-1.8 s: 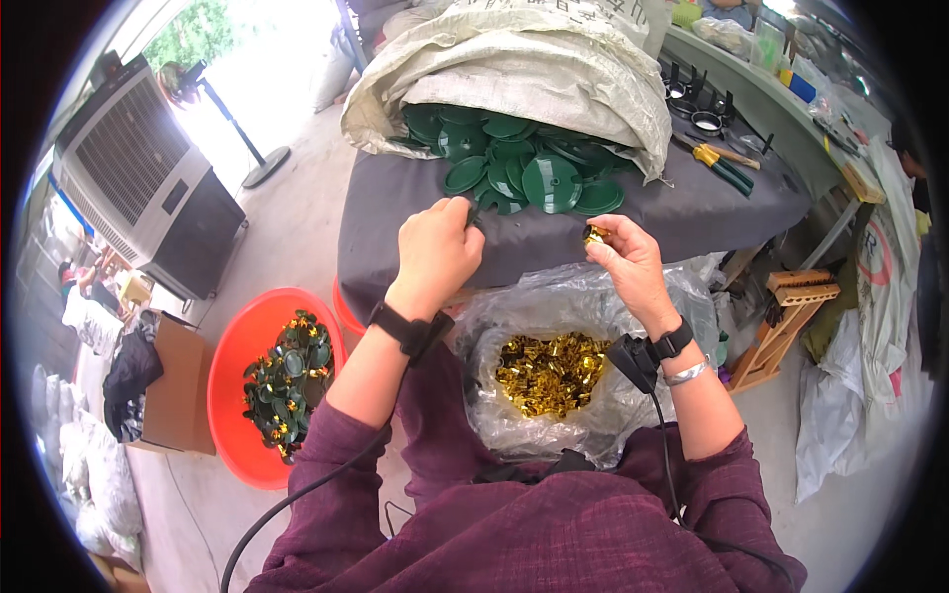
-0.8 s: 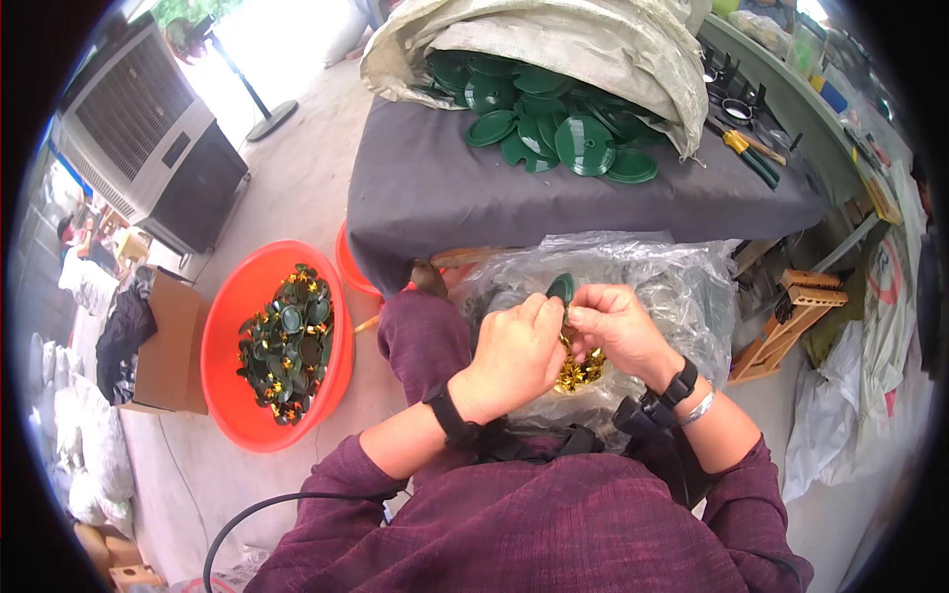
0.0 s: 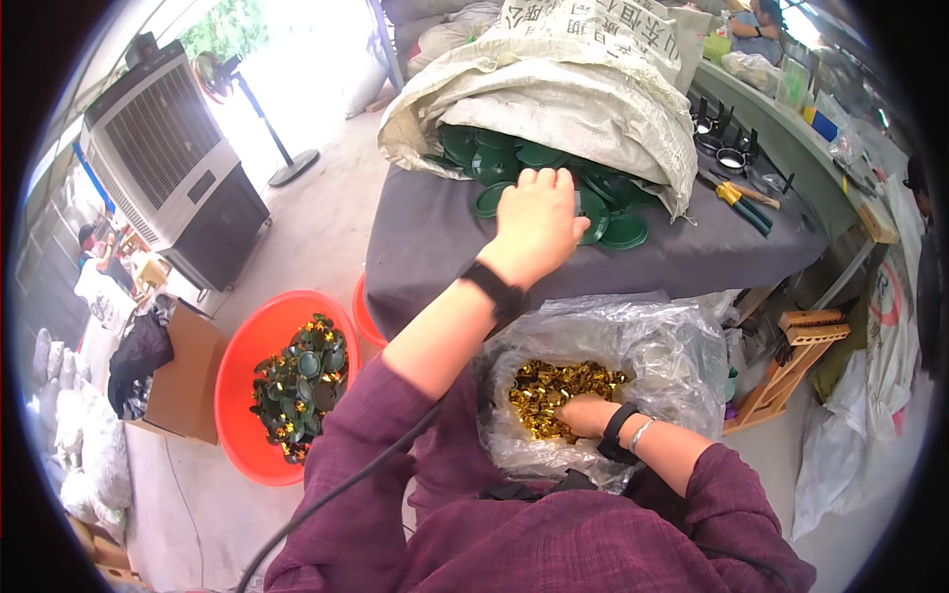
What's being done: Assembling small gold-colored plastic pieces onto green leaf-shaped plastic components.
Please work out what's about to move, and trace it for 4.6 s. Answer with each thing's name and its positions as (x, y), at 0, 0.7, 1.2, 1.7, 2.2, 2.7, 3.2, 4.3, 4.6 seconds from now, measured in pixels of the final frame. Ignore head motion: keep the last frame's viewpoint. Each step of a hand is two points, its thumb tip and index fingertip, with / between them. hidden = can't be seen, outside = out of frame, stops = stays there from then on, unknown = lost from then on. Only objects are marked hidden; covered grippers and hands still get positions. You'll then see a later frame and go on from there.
green plastic leaf disc: hidden (573, 212) (565, 334) (560, 357) (520, 370) (336, 327) hidden hidden hidden
small gold plastic cap: hidden hidden (603, 343) (580, 366) (443, 352) (352, 338) hidden hidden hidden
green plastic leaf disc: hidden hidden hidden hidden hidden hidden hidden (601, 211) (589, 227)
left hand: (580, 222)/(565, 187) (556, 233)/(548, 212) (566, 352)/(577, 332) (560, 382)/(567, 367) (519, 405)/(529, 384) (349, 347)/(345, 319) (432, 285)/(431, 263) (590, 223)/(577, 220) (582, 243)/(583, 242)
right hand: (574, 423)/(571, 422) (572, 405)/(568, 399) (604, 355)/(601, 332) (574, 382)/(578, 355) (535, 379)/(530, 384) (560, 424)/(565, 417) (586, 433)/(583, 430) (563, 408)/(561, 399) (565, 405)/(563, 394)

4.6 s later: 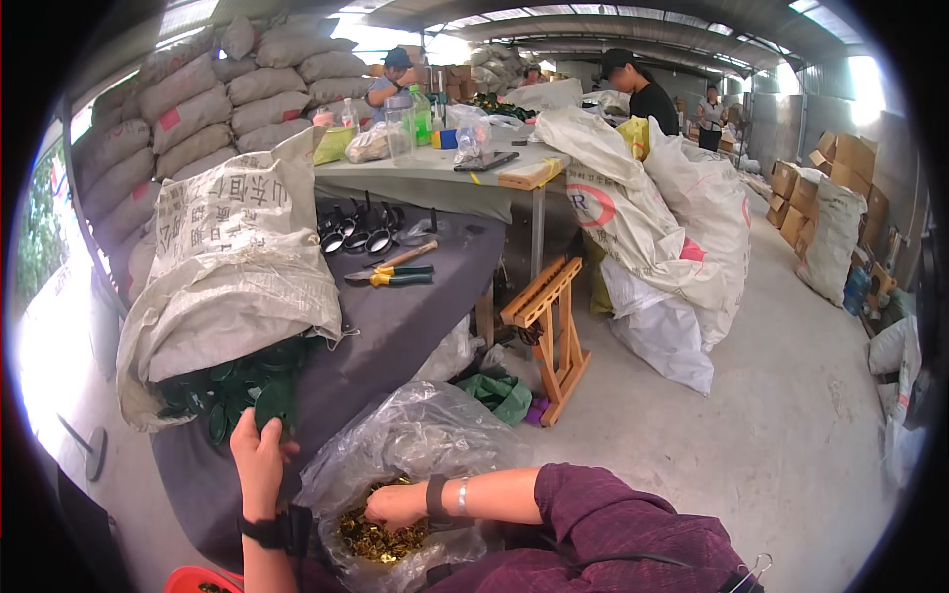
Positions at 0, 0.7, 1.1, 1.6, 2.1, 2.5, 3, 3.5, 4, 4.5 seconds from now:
green plastic leaf disc: (273, 409) (312, 492) (322, 499) (333, 514) outside hidden hidden hidden hidden hidden
small gold plastic cap: hidden (351, 475) (342, 493) (346, 509) (202, 590) hidden hidden hidden hidden hidden
left hand: (276, 424)/(278, 422) (314, 500)/(317, 491) (333, 512)/(336, 501) (350, 529)/(340, 522) outside (209, 540)/(192, 523) (260, 413)/(242, 400) (273, 386)/(245, 372) (267, 381)/(252, 379) (238, 410)/(239, 411)
right hand: (395, 527)/(386, 521) (356, 485)/(342, 477) (347, 498)/(332, 487) (344, 513)/(339, 510) (405, 538)/(406, 531) (421, 551)/(418, 548) (440, 536)/(434, 535) (428, 543)/(427, 538) stops

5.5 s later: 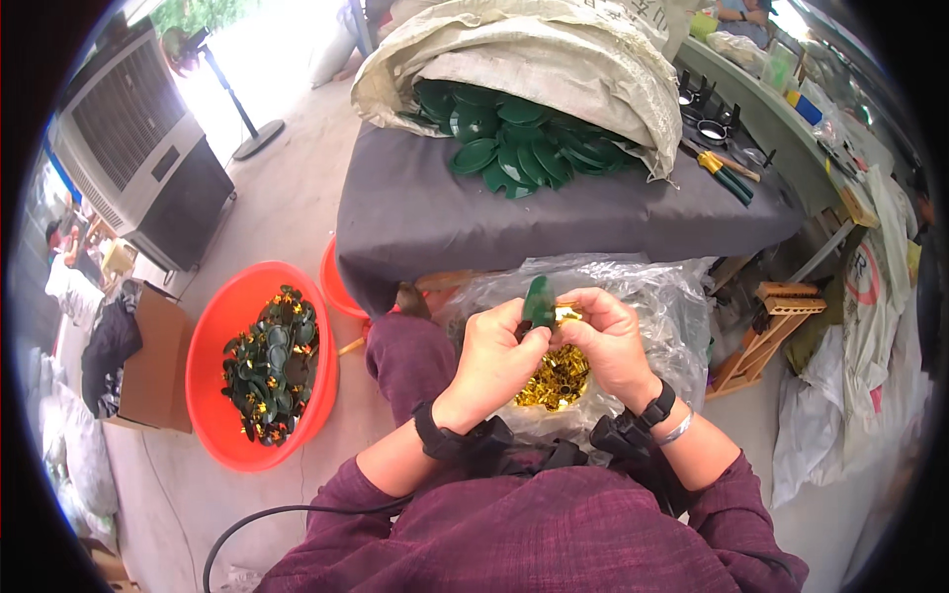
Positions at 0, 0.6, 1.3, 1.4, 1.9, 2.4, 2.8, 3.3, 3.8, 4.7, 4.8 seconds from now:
small gold plastic cap: (565, 316) (533, 343) hidden hidden hidden hidden hidden hidden hidden hidden hidden
green plastic leaf disc: hidden hidden hidden hidden hidden hidden (514, 121) (540, 288) (496, 300) (411, 302) (400, 302)
small gold plastic cap: hidden hidden hidden hidden hidden hidden hidden hidden (547, 313) (522, 360) (417, 320)
left hand: (544, 329)/(555, 315) (515, 349)/(515, 337) (483, 196)/(471, 174) (580, 179)/(554, 161) (553, 150)/(544, 136) (537, 148)/(537, 137) (512, 146)/(503, 136) (547, 296)/(549, 281) (509, 310)/(510, 288) (501, 366)/(496, 355) (397, 332)/(393, 323)
right hand: (566, 323)/(560, 301) (537, 331)/(525, 334) (547, 404)/(555, 397) (566, 400)/(568, 396) (560, 381)/(563, 387) (559, 380)/(550, 371) (560, 341)/(557, 339) (552, 330)/(545, 318) (546, 333)/(541, 308) (531, 361)/(526, 367) (546, 380)/(547, 375)

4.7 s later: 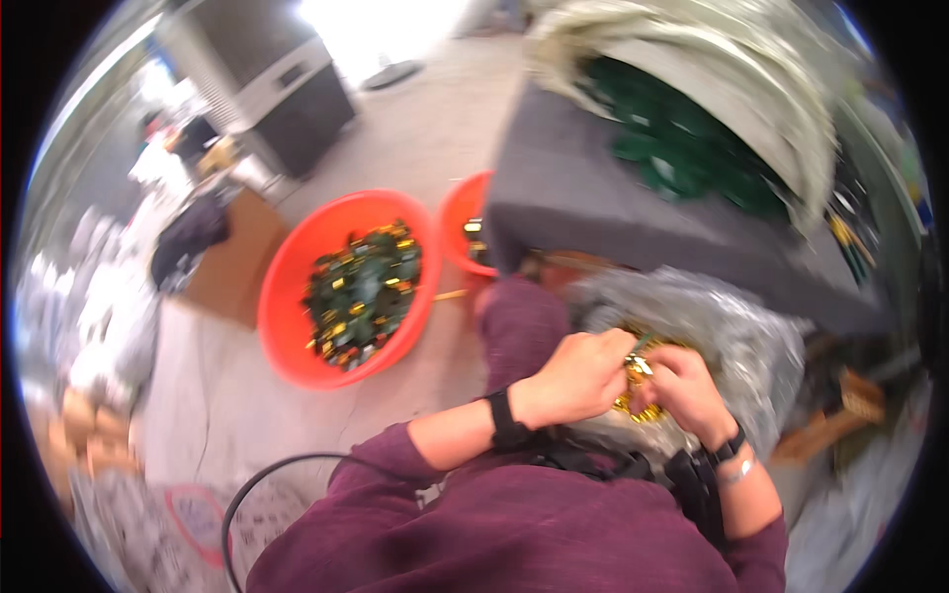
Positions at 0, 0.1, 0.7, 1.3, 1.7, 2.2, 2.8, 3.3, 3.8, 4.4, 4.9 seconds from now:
small gold plastic cap: (638, 366) (551, 291) hidden hidden hidden hidden hidden hidden hidden hidden hidden
green plastic leaf disc: hidden hidden hidden hidden (688, 148) (674, 281) (673, 338) (550, 279) hidden hidden hidden
small gold plastic cap: hidden hidden hidden hidden hidden (697, 327) (679, 356) (571, 312) hidden hidden hidden
green plastic leaf disc: hidden hidden hidden hidden hidden (660, 174) (660, 174) (660, 174) (660, 174) (645, 151) (649, 161)
left hand: (617, 366)/(617, 353) (527, 297)/(525, 286) (630, 176)/(632, 148) (687, 180)/(671, 149) (688, 174)/(673, 147) (674, 299)/(680, 286) (652, 366)/(664, 345) (544, 317)/(549, 295) (613, 192)/(599, 154) (647, 183)/(634, 140) (648, 177)/(642, 159)
right hand: (644, 370)/(635, 374) (644, 393)/(644, 388) (631, 413)/(629, 402) (616, 405)/(609, 395) (622, 401)/(618, 390) (692, 342)/(695, 316) (671, 368)/(676, 350) (635, 372)/(626, 372) (620, 404)/(618, 399) (611, 399)/(610, 394) (610, 396)/(607, 388)

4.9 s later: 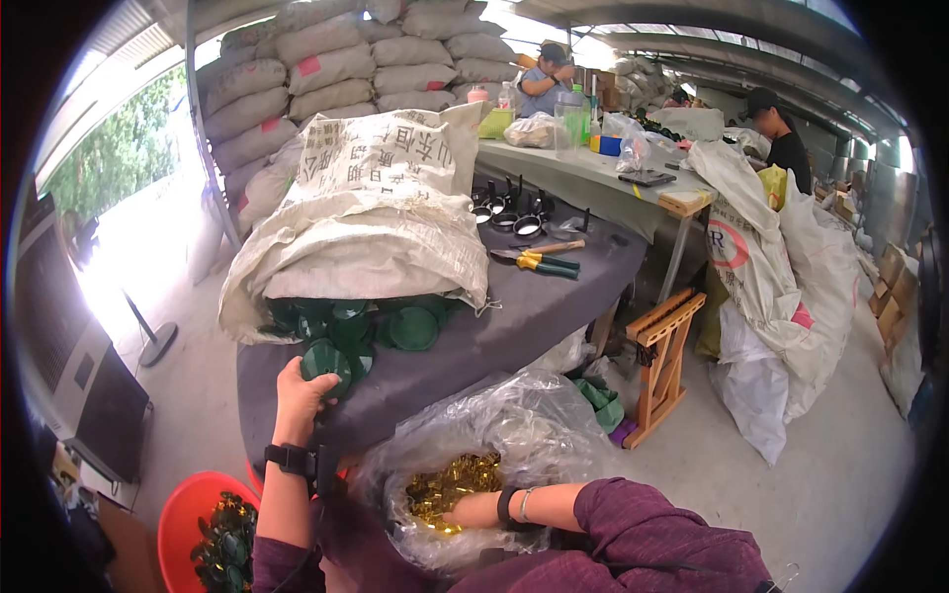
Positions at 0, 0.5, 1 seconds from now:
green plastic leaf disc: (326, 369) (323, 408) (392, 476)
left hand: (335, 379)/(326, 368) (334, 415)/(325, 399) (403, 483)/(401, 472)
right hand: (463, 522)/(457, 519) (466, 516)/(451, 511) (435, 478)/(426, 464)

